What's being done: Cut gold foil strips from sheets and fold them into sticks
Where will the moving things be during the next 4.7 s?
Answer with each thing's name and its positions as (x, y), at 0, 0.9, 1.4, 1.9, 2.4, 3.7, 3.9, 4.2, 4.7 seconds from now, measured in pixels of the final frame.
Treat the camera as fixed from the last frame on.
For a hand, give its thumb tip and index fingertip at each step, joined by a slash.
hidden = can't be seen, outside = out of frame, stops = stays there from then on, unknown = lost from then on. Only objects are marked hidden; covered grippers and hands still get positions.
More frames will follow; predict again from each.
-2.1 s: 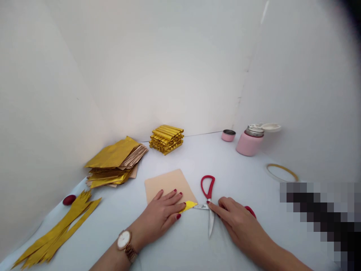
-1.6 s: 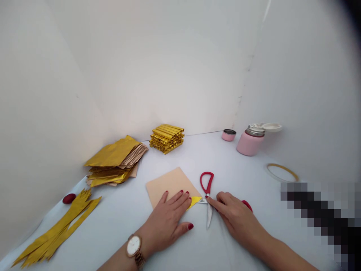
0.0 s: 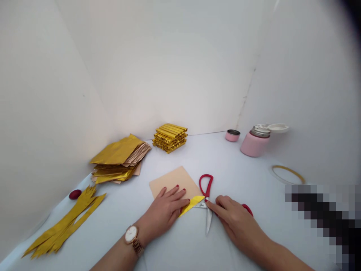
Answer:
red-handled scissors: (209, 204) (207, 204) (205, 204) (205, 204) (205, 204) (204, 207) (200, 208) (201, 209) (198, 210)
right hand: (220, 211)/(204, 203) (218, 211)/(203, 204) (217, 210)/(202, 204) (217, 211)/(202, 203) (217, 211)/(201, 204) (216, 215)/(200, 207) (213, 215)/(197, 207) (214, 218)/(197, 211) (212, 220)/(194, 210)

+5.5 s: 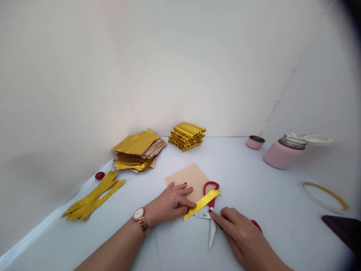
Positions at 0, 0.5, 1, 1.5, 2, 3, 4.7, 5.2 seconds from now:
red-handled scissors: (213, 216) (210, 216) (208, 216) (210, 218) (206, 217) (267, 191) (277, 196) (280, 190)
gold foil strip: (202, 203) (202, 203) (202, 202) (202, 202) (201, 202) (203, 204) hidden (119, 190)
right hand: (227, 227)/(208, 213) (224, 225)/(206, 213) (221, 226)/(204, 214) (223, 230)/(205, 217) (220, 228)/(201, 217) (267, 199)/(257, 188) (247, 181)/(244, 183) (257, 180)/(258, 173)

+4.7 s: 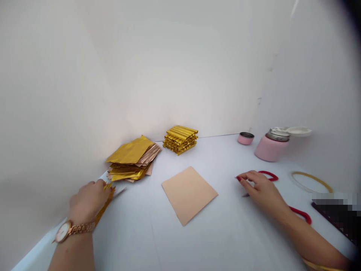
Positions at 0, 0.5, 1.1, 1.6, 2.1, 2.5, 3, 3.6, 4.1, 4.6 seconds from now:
gold foil sheet with tan back: (189, 193) (188, 191) (195, 202) (194, 203) (194, 202) (191, 202) (194, 199) (194, 198) (194, 197) (193, 194)
right hand: (240, 178)/(239, 180) (250, 176)/(250, 168) (207, 215)/(202, 188) (208, 212)/(204, 188) (210, 212)/(204, 188) (202, 206)/(197, 185) (204, 205)/(200, 186) (216, 203)/(210, 186) (213, 223)/(204, 205) (207, 210)/(205, 217)

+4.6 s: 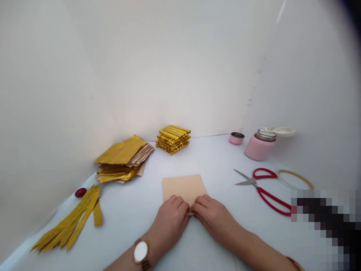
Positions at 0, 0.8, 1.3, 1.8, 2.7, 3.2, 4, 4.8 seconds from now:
gold foil sheet with tan back: (185, 194) (186, 193) (185, 192) (185, 192) (184, 192) (174, 188) (192, 196) (193, 200)
left hand: (187, 213)/(189, 215) (169, 206)/(167, 213) (169, 207)/(166, 213) (174, 211)/(186, 201) (181, 240)/(187, 211) (174, 233)/(176, 205) (184, 206)/(176, 188) (184, 209)/(186, 205)
right hand: (197, 210)/(195, 216) (206, 201)/(209, 209) (206, 201)/(209, 207) (208, 202)/(206, 197) (206, 233)/(197, 199) (203, 229)/(191, 201) (195, 255)/(184, 232) (204, 220)/(196, 208)

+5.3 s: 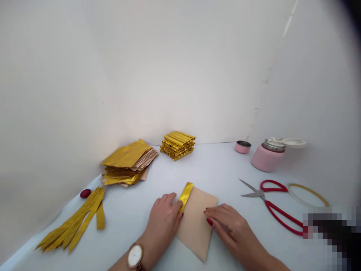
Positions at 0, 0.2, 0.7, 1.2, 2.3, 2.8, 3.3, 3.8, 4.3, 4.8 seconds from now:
gold foil sheet with tan back: (195, 218) (195, 219) (202, 251) (196, 248) (198, 231) (200, 233) (197, 233) (193, 215) stops
left hand: (181, 211)/(183, 207) (177, 211)/(177, 208) (191, 228)/(194, 233) (189, 219)/(188, 228) (174, 201)/(174, 210) (187, 221)/(194, 216) (187, 240)/(187, 209) unknown
right hand: (211, 220)/(203, 218) (212, 213)/(205, 212) (209, 219)/(209, 233) (209, 219)/(213, 230) (215, 202)/(218, 213) (213, 204)/(209, 201) (208, 236)/(202, 205) (203, 212)/(197, 192) (204, 222)/(197, 200) (203, 223)/(197, 200)

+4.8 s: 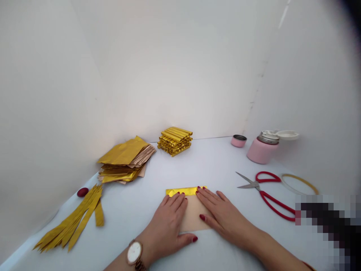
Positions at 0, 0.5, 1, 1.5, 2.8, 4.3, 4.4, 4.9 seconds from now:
gold foil sheet with tan back: (190, 209) (190, 209) (192, 208) (191, 208) (188, 201) (188, 197) stops
left hand: (197, 240)/(190, 201) (197, 232)/(190, 202) (194, 233)/(191, 203) (194, 230)/(191, 201) (187, 218)/(191, 219) (172, 208)/(174, 195) (175, 209)/(182, 195) (181, 223)/(192, 220)
right hand: (202, 215)/(196, 194) (200, 214)/(194, 193) (207, 208)/(201, 193) (206, 236)/(199, 215) (200, 213)/(198, 220) (211, 206)/(216, 209) (211, 206)/(214, 205) (197, 243)/(185, 213)

